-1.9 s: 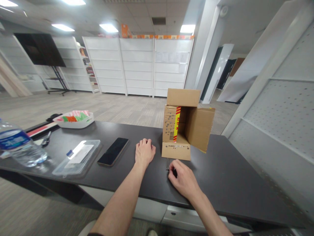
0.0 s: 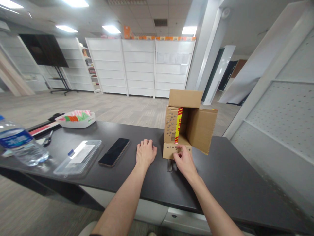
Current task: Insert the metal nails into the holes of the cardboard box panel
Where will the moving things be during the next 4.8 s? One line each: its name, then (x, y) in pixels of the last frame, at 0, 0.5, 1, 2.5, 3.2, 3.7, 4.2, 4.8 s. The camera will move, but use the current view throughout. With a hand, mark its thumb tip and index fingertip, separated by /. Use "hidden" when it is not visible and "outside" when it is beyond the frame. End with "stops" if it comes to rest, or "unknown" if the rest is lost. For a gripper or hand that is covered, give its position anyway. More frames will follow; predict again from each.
metal nail: (176, 147) (176, 148) (174, 149) (177, 148) (175, 148) (175, 147) (175, 145) (175, 166)
right hand: (176, 153)/(175, 147) (175, 150)/(177, 147) (176, 146)/(176, 146) (176, 151)/(177, 146) (175, 150)/(176, 148) (174, 149)/(176, 148) (175, 145)/(177, 146) (177, 163)/(180, 167)

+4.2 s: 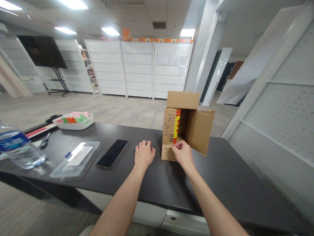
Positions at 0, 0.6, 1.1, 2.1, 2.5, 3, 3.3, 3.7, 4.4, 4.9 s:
metal nail: (173, 147) (174, 168) (171, 169) stops
right hand: (174, 147)/(175, 147) (175, 165)/(178, 168) (174, 173)/(175, 176) (174, 175)/(174, 177) (174, 175)/(172, 176) (174, 173)/(172, 175) (174, 171)/(173, 175) (177, 161)/(175, 163) (179, 152)/(176, 150) (179, 152)/(177, 149)

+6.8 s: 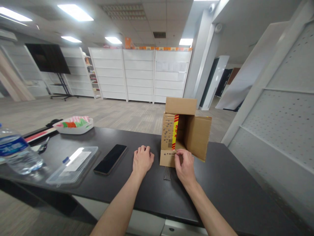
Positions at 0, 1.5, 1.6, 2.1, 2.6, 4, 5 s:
metal nail: (175, 153) (168, 173) stops
right hand: (178, 155)/(177, 155) (172, 175)/(170, 175) (172, 176)/(170, 176) (172, 172)/(170, 173) (174, 181)/(170, 178) (178, 163)/(176, 155) (176, 156)/(177, 155)

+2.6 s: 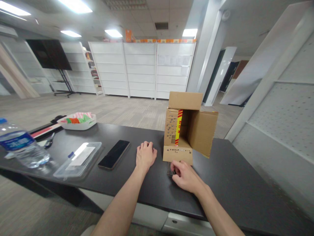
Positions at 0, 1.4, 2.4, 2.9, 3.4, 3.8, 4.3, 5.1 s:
right hand: (178, 176)/(173, 174) (181, 159)/(179, 151) (180, 152)/(180, 150) (181, 151)/(183, 149) (180, 152)/(181, 147) (180, 154)/(180, 149) (179, 152)/(180, 150) (181, 151)/(179, 148)

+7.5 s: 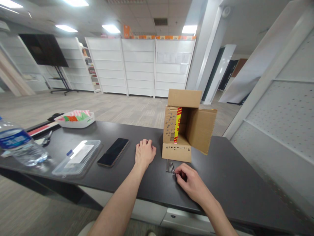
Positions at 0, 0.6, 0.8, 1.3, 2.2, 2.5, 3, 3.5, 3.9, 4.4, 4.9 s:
metal nail: hidden hidden hidden hidden hidden (181, 148) (179, 148) (179, 147) (179, 146) (176, 167) (175, 167)
right hand: (179, 175)/(176, 176) (179, 174)/(176, 176) (178, 174)/(177, 176) (178, 172)/(177, 175) (181, 161)/(179, 160) (182, 152)/(180, 149) (181, 150)/(180, 148) (181, 148)/(180, 148) (181, 146)/(181, 147) (179, 169)/(179, 173) (179, 173)/(178, 175)

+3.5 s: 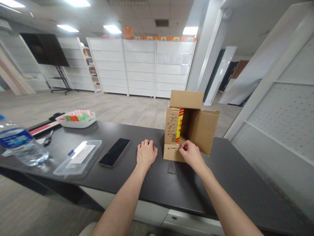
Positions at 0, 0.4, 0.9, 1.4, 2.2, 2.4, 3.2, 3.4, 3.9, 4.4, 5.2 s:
metal nail: (180, 148) (181, 147) (177, 168) stops
right hand: (182, 149)/(182, 149) (183, 147)/(183, 148) (181, 171)/(181, 174) (181, 174)/(180, 176) (180, 176)/(179, 178) (180, 175)/(179, 177) (184, 163)/(181, 158) (185, 157)/(181, 150) (184, 160)/(180, 151) (183, 161)/(178, 153) (185, 160)/(181, 153)

